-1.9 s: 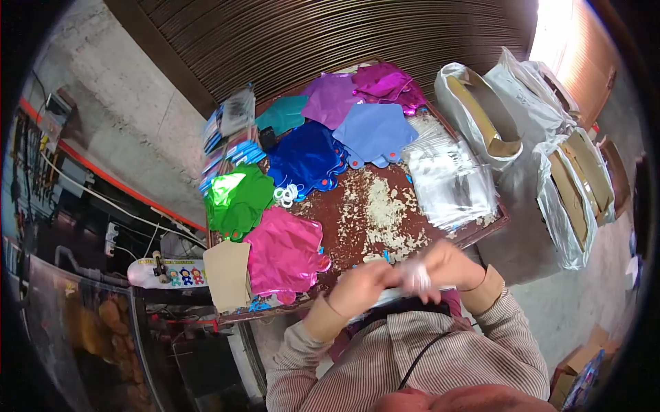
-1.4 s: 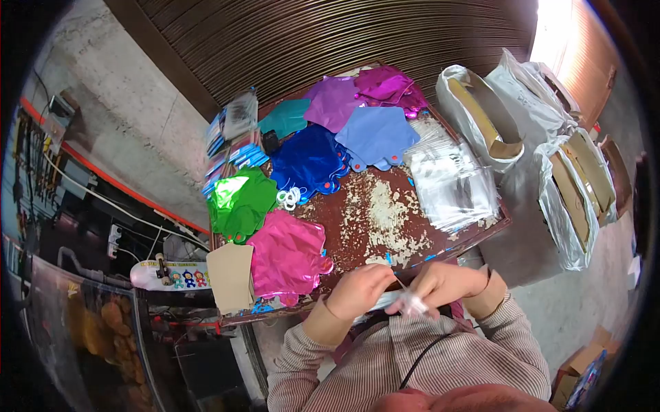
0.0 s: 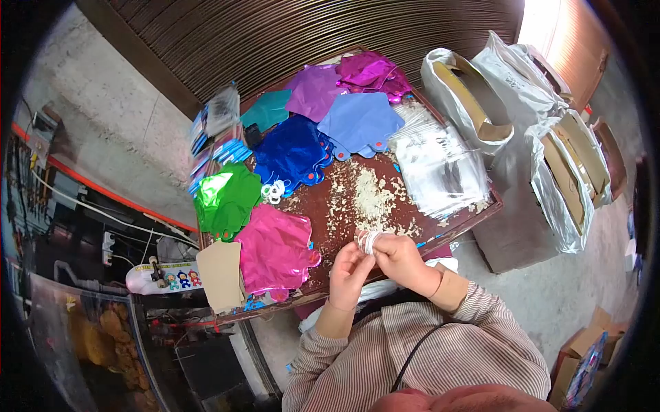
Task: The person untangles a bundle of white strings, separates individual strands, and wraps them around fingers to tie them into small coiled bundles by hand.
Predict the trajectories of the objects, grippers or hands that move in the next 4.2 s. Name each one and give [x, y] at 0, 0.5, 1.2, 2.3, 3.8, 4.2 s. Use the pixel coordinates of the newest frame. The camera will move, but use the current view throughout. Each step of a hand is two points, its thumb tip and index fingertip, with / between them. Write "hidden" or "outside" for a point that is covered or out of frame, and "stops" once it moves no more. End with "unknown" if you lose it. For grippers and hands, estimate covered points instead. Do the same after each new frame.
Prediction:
white string coil: [368, 243] [361, 241] [282, 188] stops
left hand: [370, 258]/[361, 238] [356, 248]/[355, 242] [302, 217]/[298, 207] [374, 298]/[373, 294] [355, 315]/[351, 313] [356, 317]/[351, 316]
right hand: [373, 249]/[371, 249] [373, 259]/[368, 252] [390, 291]/[387, 288] [386, 287]/[387, 284] [361, 313]/[362, 310] [362, 311]/[362, 307]

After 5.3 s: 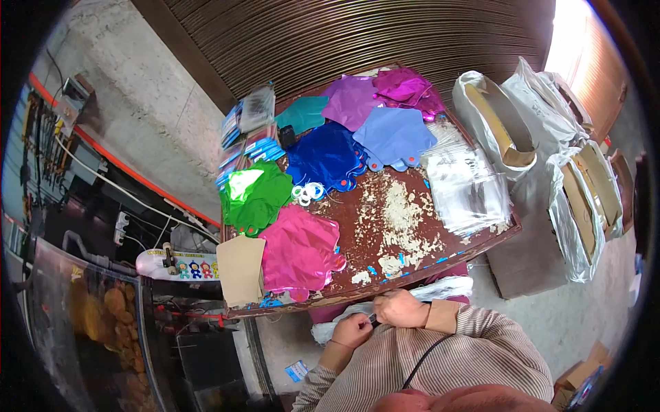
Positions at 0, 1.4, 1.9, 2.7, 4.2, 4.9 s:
white string strand: hidden [356, 281] [352, 284] [354, 283] [376, 276] [347, 235]
large bundle of white strings: [392, 299] [378, 308] [378, 308] [378, 308] [382, 305] [395, 308]
left hand: [369, 325]/[366, 323] [347, 285]/[350, 283] [349, 288]/[350, 285] [352, 290]/[351, 288] [359, 310]/[366, 303] [332, 232]/[338, 221]
right hand: [378, 314]/[381, 310] [373, 281]/[371, 281] [367, 284]/[369, 284] [368, 285]/[370, 285] [376, 265]/[372, 268] [348, 241]/[346, 252]

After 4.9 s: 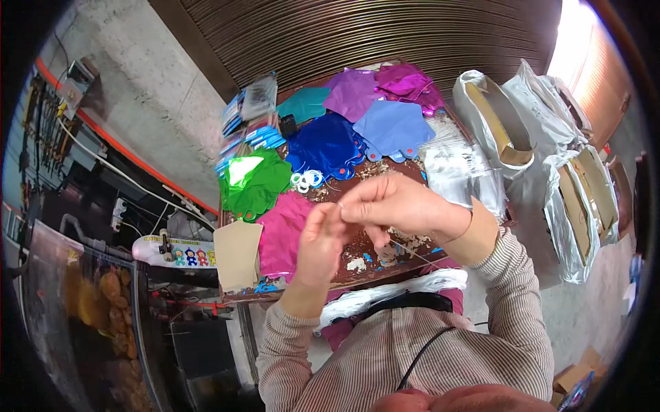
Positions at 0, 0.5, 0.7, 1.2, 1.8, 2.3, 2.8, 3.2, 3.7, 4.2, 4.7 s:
white string strand: [345, 214] [353, 197] [362, 160] [336, 145] [354, 150] [352, 172] [367, 163] [396, 148] [376, 136] [320, 245] [400, 186]
left hand: [330, 212]/[337, 202] [351, 194]/[367, 188] [337, 205]/[351, 200] [318, 148]/[322, 147] [323, 161]/[328, 164] [334, 165]/[337, 166] [343, 175]/[349, 176] [332, 198]/[340, 197] [250, 192]/[257, 190] [286, 195]/[284, 173] [375, 218]/[387, 215]
right hand: [347, 218]/[344, 229] [343, 170]/[331, 169] [397, 101]/[384, 97] [356, 143]/[340, 123] [403, 148]/[391, 159] [404, 127]/[401, 108] [400, 153]/[396, 161] [496, 100]/[488, 87] [529, 94]/[524, 87] [460, 149]/[453, 153] [416, 194]/[415, 182]

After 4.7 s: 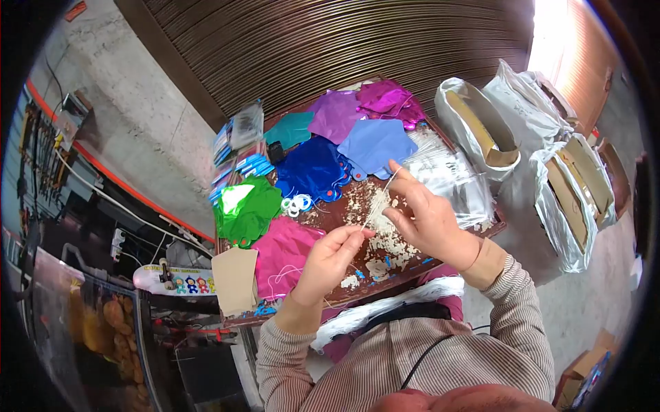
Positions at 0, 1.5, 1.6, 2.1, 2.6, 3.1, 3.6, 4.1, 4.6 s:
white string strand: [378, 204] [391, 240] [382, 272] [382, 236] [364, 251] [324, 244] [362, 239] [352, 250] [363, 259]
left hand: [357, 237]/[369, 232] [369, 267]/[373, 265] [366, 264]/[369, 263] [351, 253]/[355, 250] [335, 243]/[340, 238] [279, 249]/[286, 244] [311, 246]/[316, 244] [279, 279]/[278, 271] [350, 263]/[357, 256]
right hand: [394, 210]/[391, 199] [384, 262]/[383, 267] [388, 268]/[385, 270] [394, 245]/[389, 247] [382, 274]/[381, 278] [410, 239]/[406, 224] [404, 240]/[393, 242] [425, 230]/[414, 230] [375, 259]/[367, 261]

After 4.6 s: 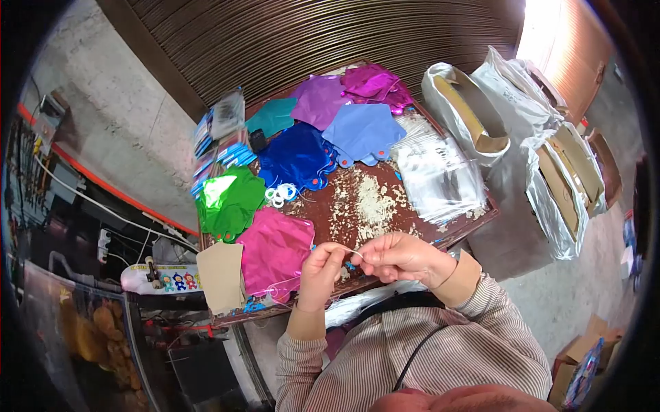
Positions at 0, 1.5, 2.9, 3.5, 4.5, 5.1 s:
white string strand: [354, 252] [388, 253] [427, 261] [386, 260] [395, 305] [379, 266]
left hand: [341, 256]/[347, 248] [378, 287]/[381, 282] [373, 312]/[379, 309] [371, 298]/[375, 291] [363, 284]/[366, 277] [370, 273]/[371, 261]
right hand: [368, 253]/[358, 255] [391, 249]/[383, 246] [425, 284]/[416, 289] [396, 245]/[394, 245] [393, 306]/[387, 309] [382, 273]/[382, 276]

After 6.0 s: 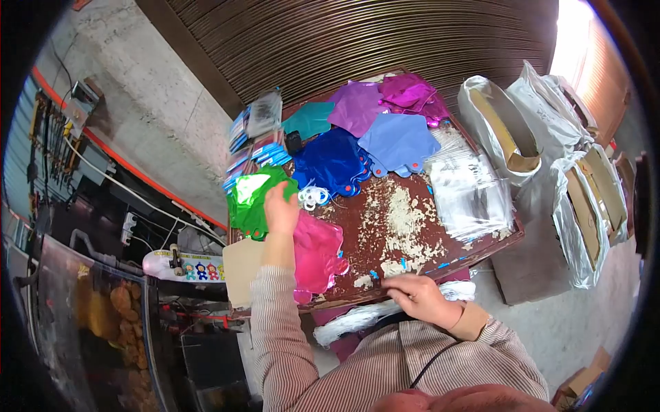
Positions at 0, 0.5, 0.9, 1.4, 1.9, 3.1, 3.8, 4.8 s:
white string strand: hidden hidden hidden hidden hidden [382, 308] [371, 297] [317, 248]
left hand: [296, 196]/[289, 186] [377, 318]/[375, 316] [373, 316]/[369, 317] [377, 313]/[377, 308] [373, 312]/[373, 307] [364, 309]/[363, 309] [362, 309]/[364, 307] [262, 254]/[267, 253]
right hand: [396, 285]/[388, 275] [400, 308]/[402, 307] [396, 307]/[397, 305] [397, 304]/[398, 304] [406, 302]/[405, 301] [402, 303]/[401, 303] [383, 302]/[380, 299] [382, 242]/[370, 241]

